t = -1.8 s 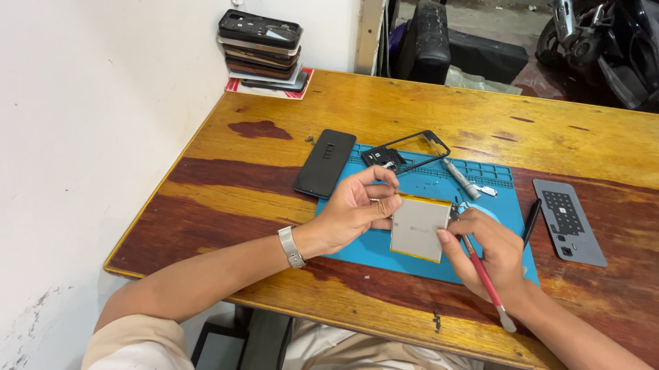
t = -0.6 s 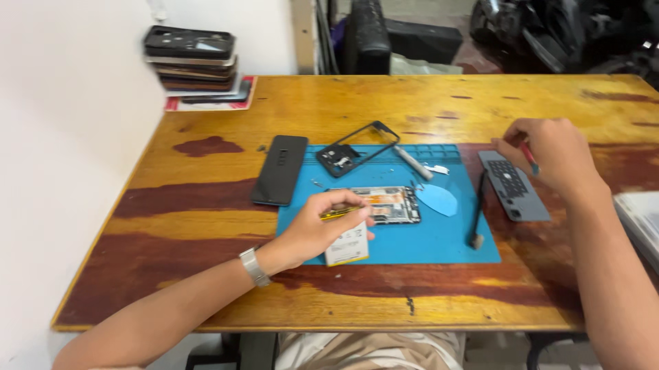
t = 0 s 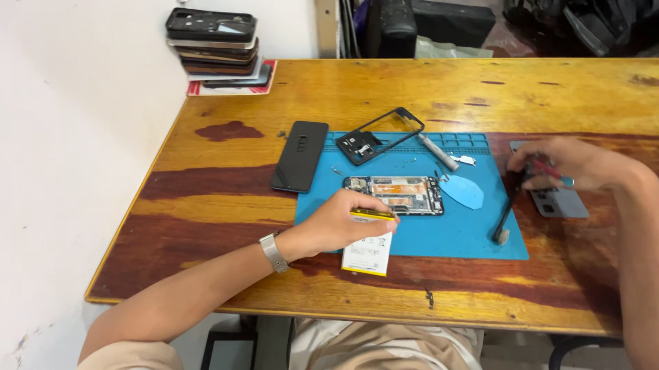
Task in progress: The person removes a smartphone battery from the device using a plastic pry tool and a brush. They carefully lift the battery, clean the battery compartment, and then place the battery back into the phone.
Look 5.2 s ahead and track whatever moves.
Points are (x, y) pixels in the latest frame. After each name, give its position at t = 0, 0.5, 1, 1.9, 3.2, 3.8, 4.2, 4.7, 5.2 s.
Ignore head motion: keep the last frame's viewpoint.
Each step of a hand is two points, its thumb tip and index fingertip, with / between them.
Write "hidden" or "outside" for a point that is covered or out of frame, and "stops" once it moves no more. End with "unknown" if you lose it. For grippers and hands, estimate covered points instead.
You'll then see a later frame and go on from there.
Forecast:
white phone battery with yellow edges: (369, 247) (359, 226) (365, 215) (363, 208) (367, 203) (363, 200) stops
red-handled metal pry tool: (548, 171) (519, 180) (472, 163) (459, 184) (484, 194) (501, 181) (498, 182) (469, 197) (465, 196)
black cleaning brush: (511, 203) (483, 175) (450, 167) (431, 194) (443, 195) (457, 184) (455, 182) (424, 193) (422, 193)
left hand: (393, 230)/(396, 224) (378, 208)/(380, 192) (382, 213)/(391, 201) (388, 216)/(377, 206) (383, 214)/(374, 202) (382, 211)/(371, 202) (384, 210)/(374, 200) (388, 220)/(383, 211) (385, 217)/(379, 204)
right hand: (534, 181)/(512, 169) (518, 177)/(517, 168) (472, 171)/(492, 168) (444, 186)/(475, 196) (454, 200)/(491, 187) (459, 189)/(505, 177) (459, 184)/(503, 179) (438, 197)/(480, 193) (435, 197)/(480, 192)

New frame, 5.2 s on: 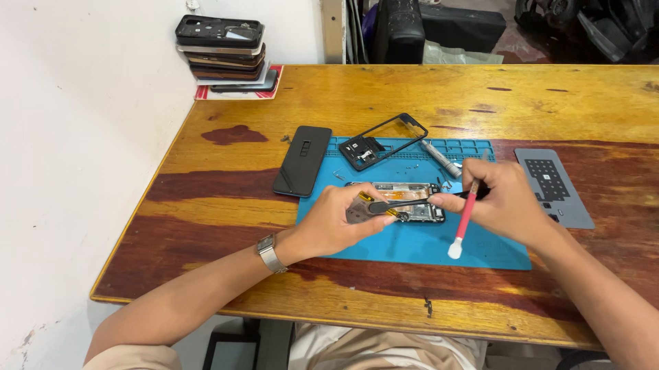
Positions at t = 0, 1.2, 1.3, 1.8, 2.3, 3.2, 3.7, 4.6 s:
white phone battery with yellow edges: (364, 210) (359, 183) (362, 187) (366, 190) (364, 190) (371, 199) (373, 201) (362, 188)
black cleaning brush: (425, 200) (424, 205) (423, 198) (423, 187) (420, 187) (411, 202) (421, 194) (434, 205)
left hand: (388, 224)/(383, 210) (336, 148)/(364, 145) (334, 147)/(372, 147) (340, 154)/(375, 155) (341, 154)/(376, 155) (352, 164)/(382, 175) (353, 166)/(386, 175) (337, 150)/(372, 152)
right hand: (439, 204)/(485, 200) (434, 208)/(471, 202) (436, 200)/(471, 198) (436, 196)/(467, 200) (434, 194)/(470, 197) (427, 202)/(462, 199) (431, 199)/(468, 196) (441, 205)/(482, 201)

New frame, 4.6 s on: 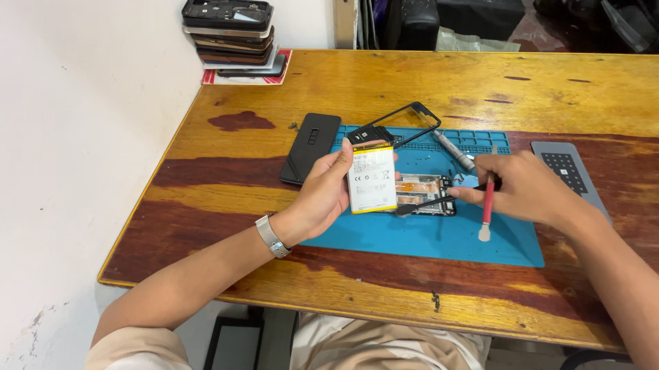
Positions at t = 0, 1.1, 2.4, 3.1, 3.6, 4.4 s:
white phone battery with yellow edges: (372, 179) (380, 188) (380, 185) (395, 205) stops
red-handled metal pry tool: (489, 195) (474, 184) (449, 203) (460, 182) (454, 176) (452, 174)
black cleaning brush: (446, 198) (453, 216) stops
left hand: (347, 139)/(383, 142) (378, 176)/(377, 143) (387, 190)/(390, 166) (396, 225)/(407, 189) stops
right hand: (452, 198)/(494, 196) (474, 165)/(477, 155) (425, 214)/(457, 197) (442, 191)/(434, 193) (435, 183)/(429, 185) (432, 185)/(426, 187)

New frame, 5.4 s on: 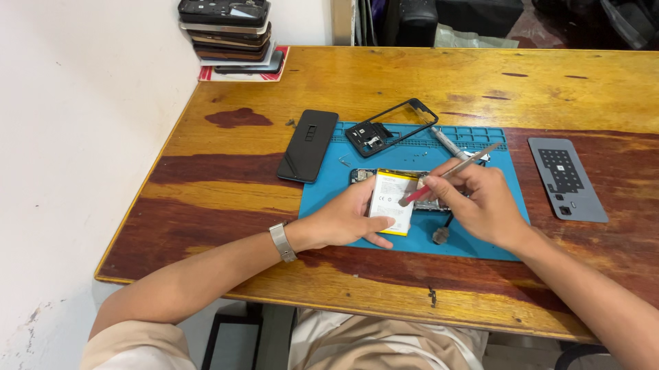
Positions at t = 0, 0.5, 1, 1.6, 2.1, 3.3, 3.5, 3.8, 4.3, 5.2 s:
red-handled metal pry tool: (450, 173) (442, 177) (438, 181) (442, 176) (439, 181) (451, 166) (447, 172) (449, 171) (446, 182) (457, 167)
left hand: (392, 222)/(403, 188) (391, 222)/(403, 187) (391, 222)/(403, 188) (391, 219)/(403, 187) (393, 222)/(405, 191) (394, 209)/(404, 190) stops
right hand: (428, 186)/(425, 188) (422, 189)/(419, 189) (421, 190)/(416, 189) (425, 187)/(422, 187) (426, 188)/(424, 190) (432, 173)/(430, 179) (431, 176)/(427, 180) (432, 176)/(430, 181) (433, 190)/(431, 191) (437, 182)/(432, 185)

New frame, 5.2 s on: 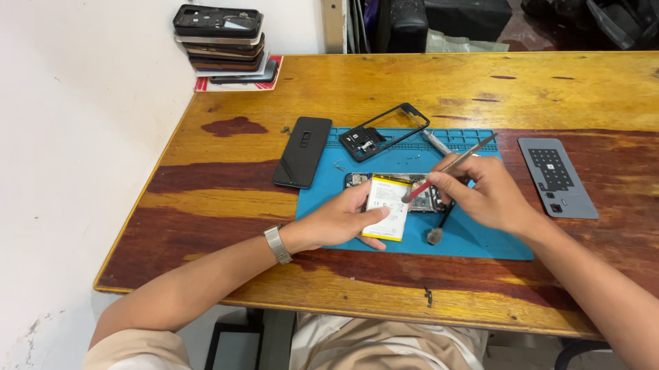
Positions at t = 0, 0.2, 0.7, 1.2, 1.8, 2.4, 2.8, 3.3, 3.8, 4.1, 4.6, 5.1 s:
white phone battery with yellow edges: (387, 209) (387, 208) (386, 209) (388, 209) (389, 210) (395, 216) (363, 193) (350, 193) (350, 198) (352, 199) (359, 202) (372, 193)
red-handled metal pry tool: (450, 168) (450, 167) (447, 170) (445, 173) (433, 193) hidden hidden hidden (432, 192) (430, 182) (424, 187) (453, 201)
left hand: (389, 210)/(400, 196) (388, 210)/(400, 193) (387, 210)/(399, 194) (388, 211)/(399, 194) (390, 211)/(403, 194) (393, 213)/(405, 201) (363, 191)/(372, 174) (333, 147)/(387, 177) (323, 143)/(398, 168) (327, 148)/(395, 171) (333, 154)/(393, 188) (338, 155)/(391, 165)
right hand: (431, 183)/(426, 186) (432, 179)/(429, 186) (429, 179)/(429, 186) (431, 180)/(426, 184) (419, 201)/(414, 201) (419, 344)/(412, 319) (393, 353)/(387, 332) (353, 348)/(360, 292) (404, 173)/(394, 189) (404, 170)/(394, 184) (394, 187)/(389, 208) (424, 201)/(419, 200)

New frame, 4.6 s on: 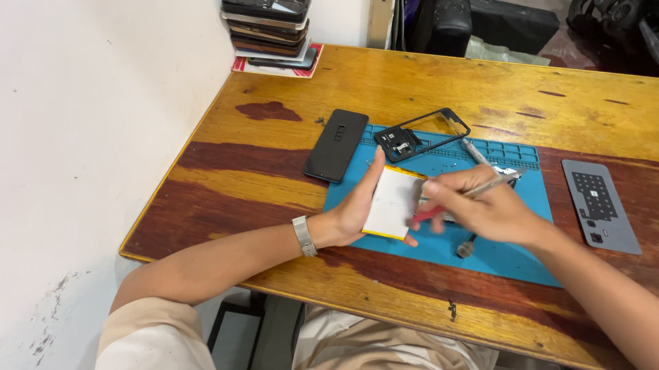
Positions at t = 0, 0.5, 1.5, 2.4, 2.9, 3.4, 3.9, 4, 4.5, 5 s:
white phone battery with yellow edges: (392, 202) (407, 195) (419, 179) (423, 195) (421, 197) (415, 209) stops
red-handled metal pry tool: (463, 196) (491, 215) (497, 194) (506, 188) (481, 200) (491, 195) (486, 204) (490, 195) (471, 209) (483, 190)
left hand: (374, 151)/(428, 193) (380, 152)/(429, 169) (402, 163)/(415, 151) (411, 175)/(433, 167) (412, 178)/(435, 174) (409, 179)/(431, 191) (412, 181)/(434, 193) (411, 182)/(433, 193) (407, 171)/(436, 190) (407, 175)/(429, 193)
right hand: (432, 192)/(423, 213) (460, 211)/(454, 208) (487, 167)/(463, 195) (496, 158)/(470, 195) (477, 177)/(455, 202) (468, 182)/(479, 209) (465, 192)/(476, 215) (471, 184)/(475, 207) (458, 197)/(464, 219) (469, 173)/(474, 199)

